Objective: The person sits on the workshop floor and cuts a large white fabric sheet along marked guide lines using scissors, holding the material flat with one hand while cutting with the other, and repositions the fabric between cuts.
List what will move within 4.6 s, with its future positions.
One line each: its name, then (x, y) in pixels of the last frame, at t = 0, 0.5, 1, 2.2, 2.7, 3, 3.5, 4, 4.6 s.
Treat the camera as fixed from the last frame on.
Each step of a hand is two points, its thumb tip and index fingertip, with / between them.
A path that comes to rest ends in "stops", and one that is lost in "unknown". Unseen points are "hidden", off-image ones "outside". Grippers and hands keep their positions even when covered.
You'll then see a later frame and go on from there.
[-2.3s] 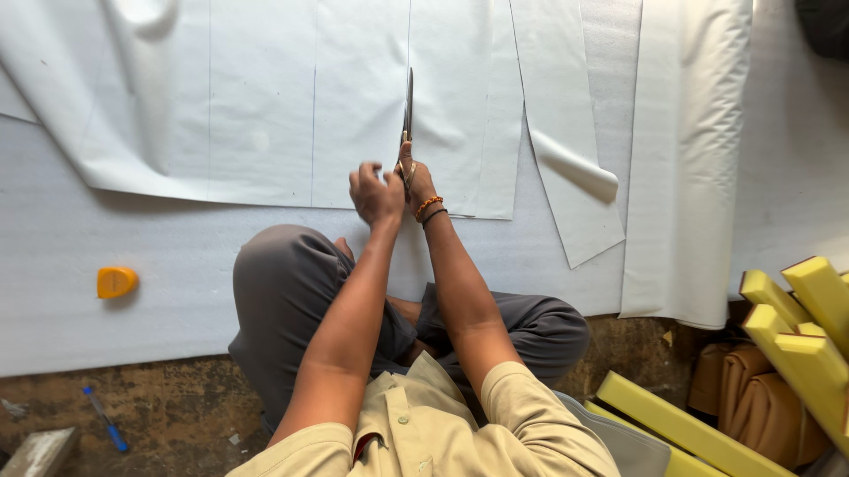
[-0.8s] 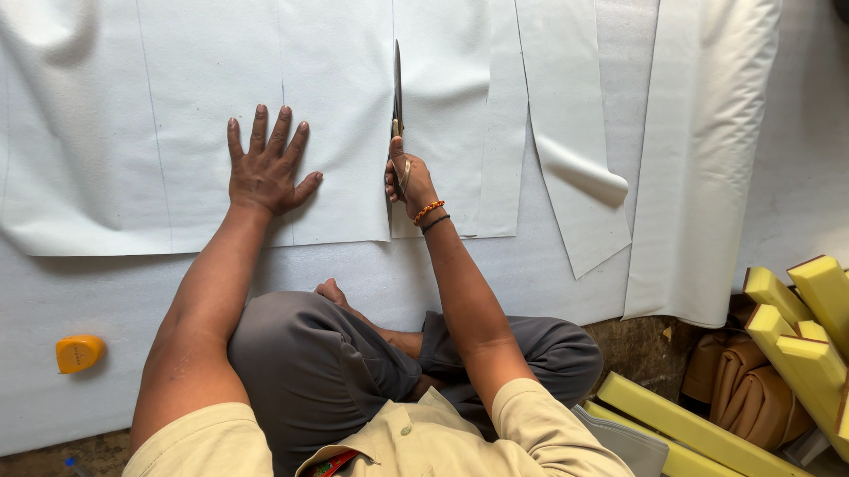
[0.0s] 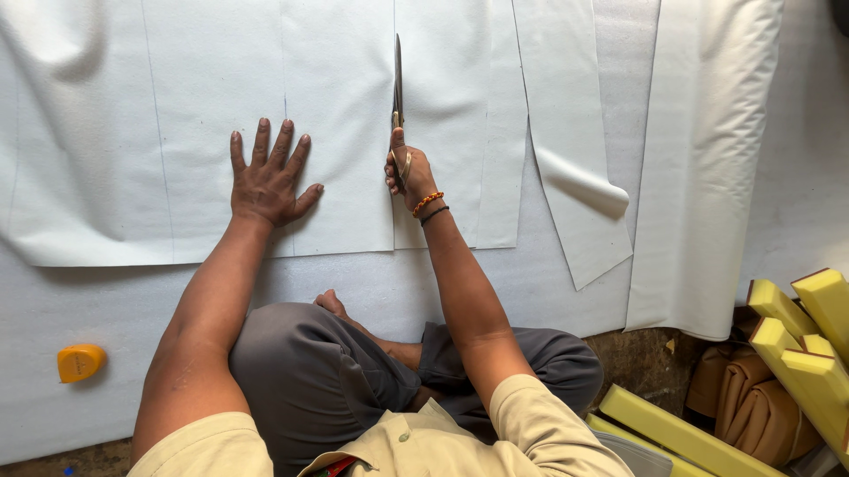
gold-handled tailor scissors: (397, 117) (397, 99) (395, 90) (401, 20) (402, 2) outside outside outside outside
large white marked fabric sheet: (239, 126) (238, 120) (239, 120) (239, 105) (239, 99) (239, 98) (236, 93) (231, 86) (227, 84)
right hand: (396, 129)/(393, 162) (400, 109)/(394, 145) (385, 100)/(392, 134) (402, 25)/(397, 69) (401, 11)/(399, 58) outside/(400, 34) outside/(400, 13) outside/(399, 1) outside

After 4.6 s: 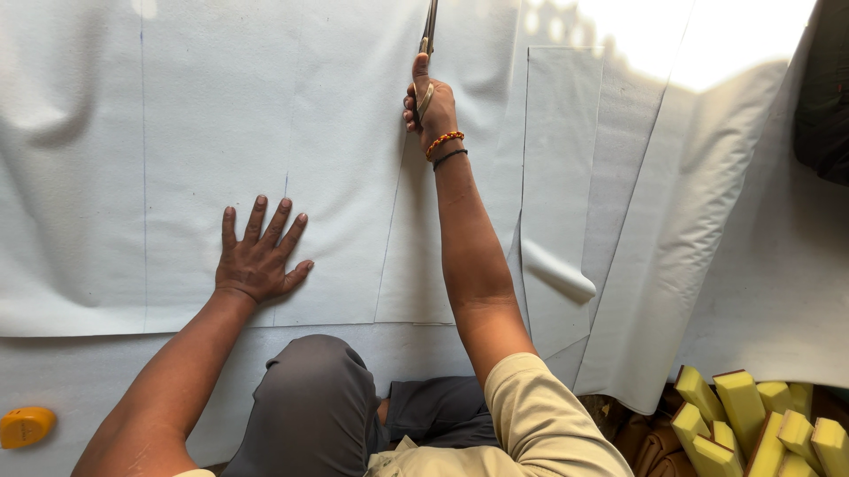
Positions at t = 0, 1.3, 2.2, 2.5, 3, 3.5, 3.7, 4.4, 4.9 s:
gold-handled tailor scissors: (426, 48) (431, 3) outside outside (436, 1) (401, 263) (380, 338) (363, 366) (363, 366)
large white marked fabric sheet: (219, 166) (212, 155) (207, 150) (209, 151) (206, 151) (203, 191) (209, 206) (166, 127) (166, 127)
left hand: (310, 262)/(308, 214) (310, 260)/(307, 213) (308, 259)/(306, 212) (309, 258)/(307, 212) (308, 258)/(305, 212) (307, 267)/(303, 219) (303, 282)/(295, 228) (412, 408)/(404, 369) (405, 377)/(393, 340)
right hand: (421, 52)/(417, 93) outside/(420, 40) outside/(428, 15) outside/(435, 3) outside/(428, 2) (387, 291)/(397, 305) (368, 369)/(390, 365) (399, 368)/(407, 359) (441, 322)/(448, 327)

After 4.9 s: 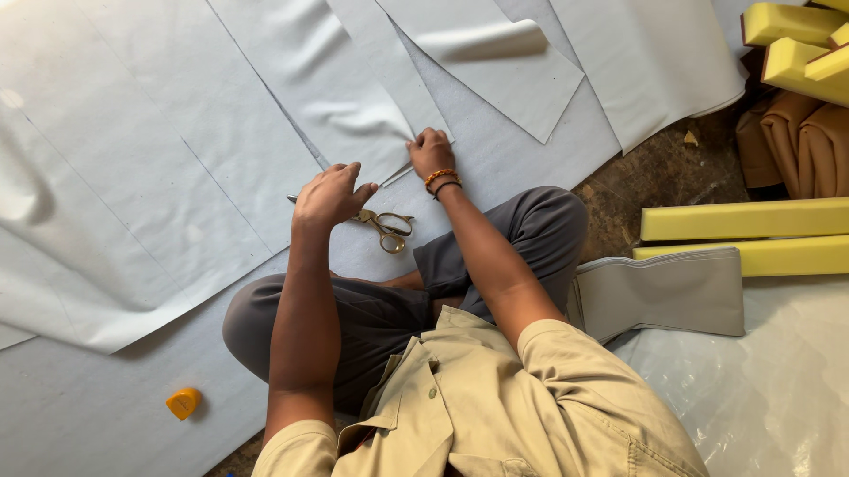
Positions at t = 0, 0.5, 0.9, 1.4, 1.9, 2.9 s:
tapered white fabric strip: (332, 66) (338, 64) (355, 48) (420, 82) (426, 89) (415, 63)
left hand: (375, 185)/(355, 170) (378, 186)/(357, 169) (372, 186)/(353, 174) (376, 190)/(357, 177) outside outside
right hand: (406, 140)/(419, 143) (426, 138)/(449, 129) (470, 113)/(477, 101) (565, 157)/(568, 149) (563, 165)/(564, 158) (570, 172)/(573, 167)

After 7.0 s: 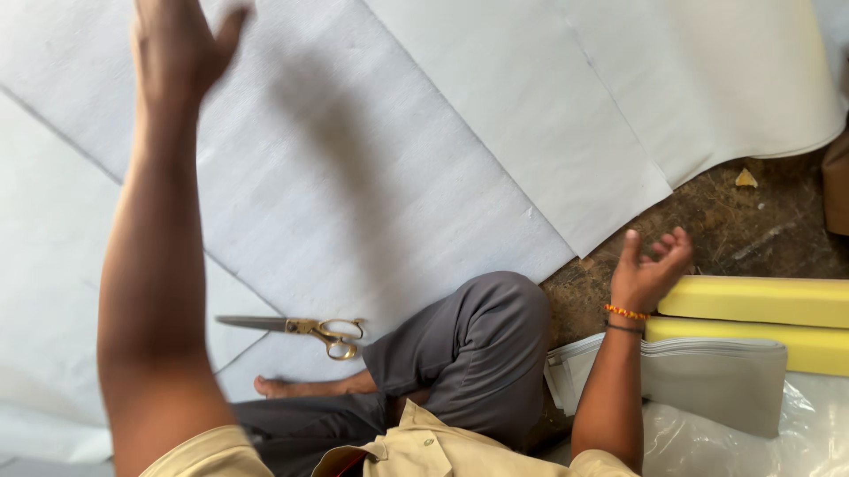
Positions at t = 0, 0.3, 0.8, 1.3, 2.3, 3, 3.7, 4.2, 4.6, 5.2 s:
gold-handled tailor scissors: (302, 326) (302, 326) (294, 318) (313, 338) (350, 209) (374, 178) (372, 120) (373, 138) (399, 176) (380, 322)
large white marked fabric sheet: (60, 265) (60, 265) (78, 279) (68, 278) (123, 270) (113, 277) (58, 342) (134, 284) (165, 292) (195, 361)
left hand: (239, 59)/(210, 25) (211, 230)/(195, 225) (230, 236)/(215, 232) (235, 196)/(234, 203) (73, 400)/(75, 409) (14, 430)/outside outside (90, 419)/(27, 439) (118, 430)/(81, 442) (379, 342)/(352, 314)
right hand: (631, 230)/(672, 225) (420, 317)/(425, 298) (316, 326)/(319, 314) (323, 348)/(332, 327) (353, 224)/(366, 213) (370, 193)/(383, 180) (341, 133)/(351, 124) (366, 155)/(377, 151) (390, 184)/(401, 178) (376, 343)/(379, 326)

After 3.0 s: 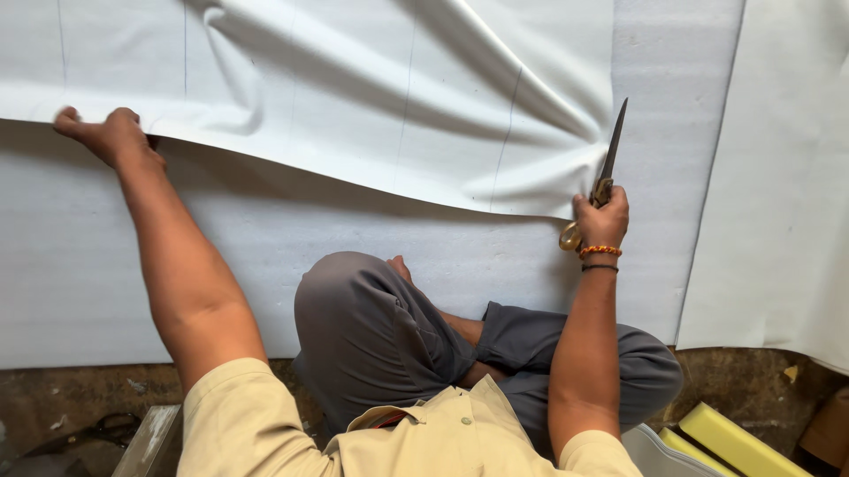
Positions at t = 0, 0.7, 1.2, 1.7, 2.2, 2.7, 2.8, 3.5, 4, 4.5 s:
gold-handled tailor scissors: (602, 186) outside (633, 161) (629, 199) (540, 286) (522, 302) (525, 305) (519, 300) (518, 294) (517, 269)
large white marked fabric sheet: (332, 80) (398, 97) (362, 101) (384, 129) (406, 200) (406, 200) (406, 200) (408, 207) stops
left hand: (122, 118)/(70, 94) (56, 157)/outside (177, 168)/(110, 136) (187, 199)/(141, 181) (564, 298)/(544, 263) (529, 271)/(530, 274) (534, 276)/(534, 279) (491, 217)/(488, 211) (487, 220)/(490, 216) (509, 212)/(505, 225)
right hand: (579, 192)/(599, 192) (779, 149)/(823, 151) (605, 166)/(620, 171) (609, 198)/(622, 201) (522, 300)/(519, 290) (526, 356)/(512, 337) (513, 353)/(506, 340) (522, 316)/(504, 329) (518, 310)/(503, 325) (514, 285)/(504, 301)

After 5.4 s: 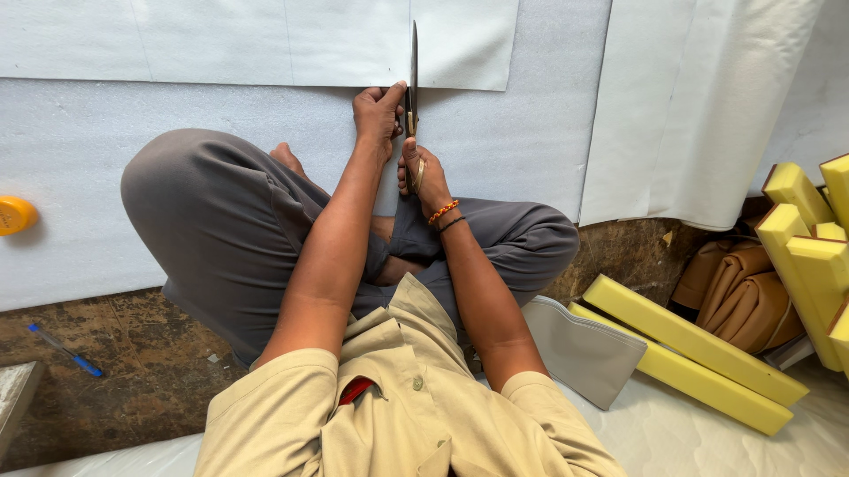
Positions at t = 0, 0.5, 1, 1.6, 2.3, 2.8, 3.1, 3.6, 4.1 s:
gold-handled tailor scissors: (411, 117) (410, 114) (410, 118) (410, 124) (413, 81) (412, 77) (413, 64) (414, 40) (415, 5)
large white marked fabric sheet: (252, 42) (248, 40) (244, 40) (244, 40) (228, 19) (232, 16) (237, 7) outside outside
right hand: (410, 142)/(403, 165) (409, 139)/(403, 162) (406, 139)/(404, 167) (399, 143)/(403, 172) (413, 101)/(405, 133) (404, 98)/(406, 131) (412, 85)/(407, 119) (405, 59)/(404, 97) (407, 20)/(410, 68)

